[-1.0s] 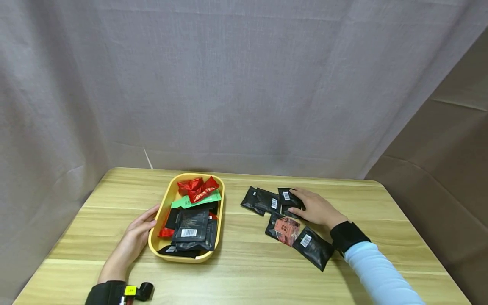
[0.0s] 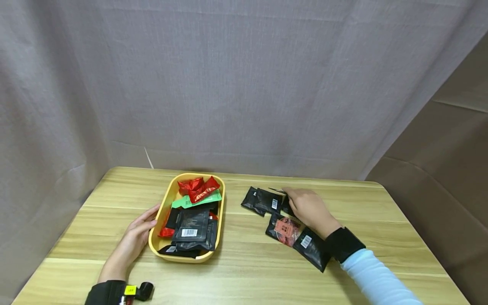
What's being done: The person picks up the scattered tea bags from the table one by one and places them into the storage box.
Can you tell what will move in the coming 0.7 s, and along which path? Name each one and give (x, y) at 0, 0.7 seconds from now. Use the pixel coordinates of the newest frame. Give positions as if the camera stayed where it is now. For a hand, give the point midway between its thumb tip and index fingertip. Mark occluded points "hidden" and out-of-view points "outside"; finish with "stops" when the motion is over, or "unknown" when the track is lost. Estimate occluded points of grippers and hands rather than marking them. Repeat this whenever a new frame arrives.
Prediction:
black tea bag with barcode: (282, 191) (216, 203)
right hand: (293, 192) (229, 203)

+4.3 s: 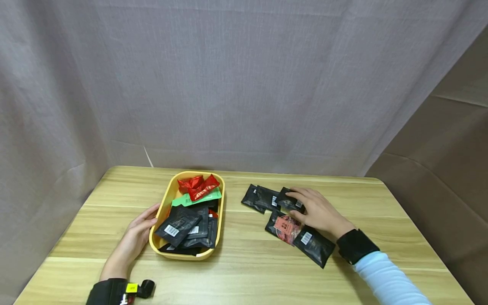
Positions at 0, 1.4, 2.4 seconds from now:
black tea bag with barcode: (291, 202) (192, 211) (182, 213)
right hand: (296, 202) (199, 212) (192, 212)

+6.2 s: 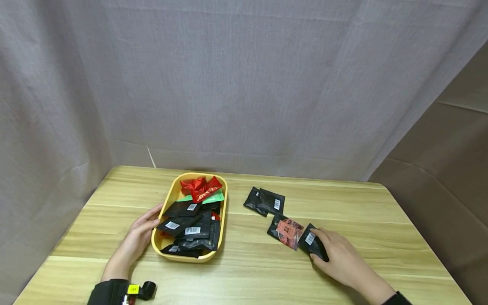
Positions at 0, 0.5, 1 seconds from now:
black tea bag with barcode: (315, 244) (288, 228) (233, 216)
right hand: (318, 241) (289, 223) (236, 214)

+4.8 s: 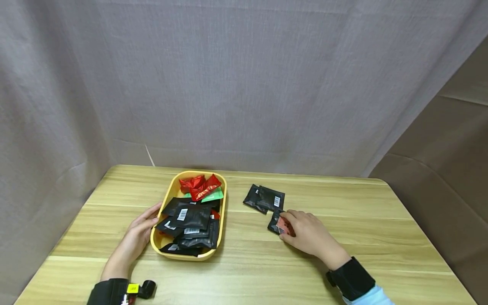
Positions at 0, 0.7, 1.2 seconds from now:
red and black tea bag: (285, 225) (254, 211) (219, 207)
right hand: (288, 223) (258, 210) (222, 207)

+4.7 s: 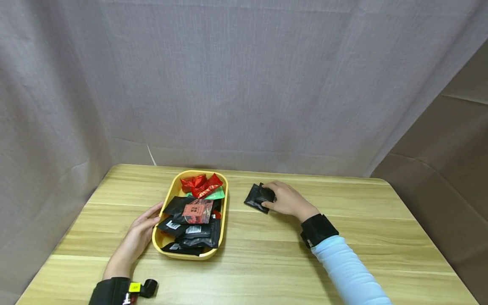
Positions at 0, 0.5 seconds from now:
black tea bag with barcode: (267, 195) (251, 183)
right hand: (270, 194) (255, 182)

